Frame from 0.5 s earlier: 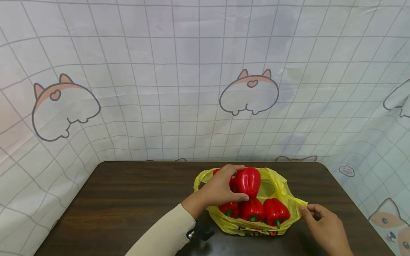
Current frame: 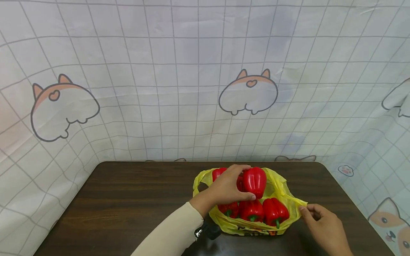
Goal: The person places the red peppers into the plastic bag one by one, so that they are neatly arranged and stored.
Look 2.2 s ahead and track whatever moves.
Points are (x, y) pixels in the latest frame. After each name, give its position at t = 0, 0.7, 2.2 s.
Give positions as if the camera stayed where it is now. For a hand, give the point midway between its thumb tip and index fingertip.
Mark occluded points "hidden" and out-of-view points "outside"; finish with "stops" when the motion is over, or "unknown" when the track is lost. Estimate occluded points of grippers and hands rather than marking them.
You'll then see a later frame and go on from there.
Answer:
red bell pepper: (254, 183) (261, 184) (265, 183)
left hand: (250, 180) (256, 181) (261, 181)

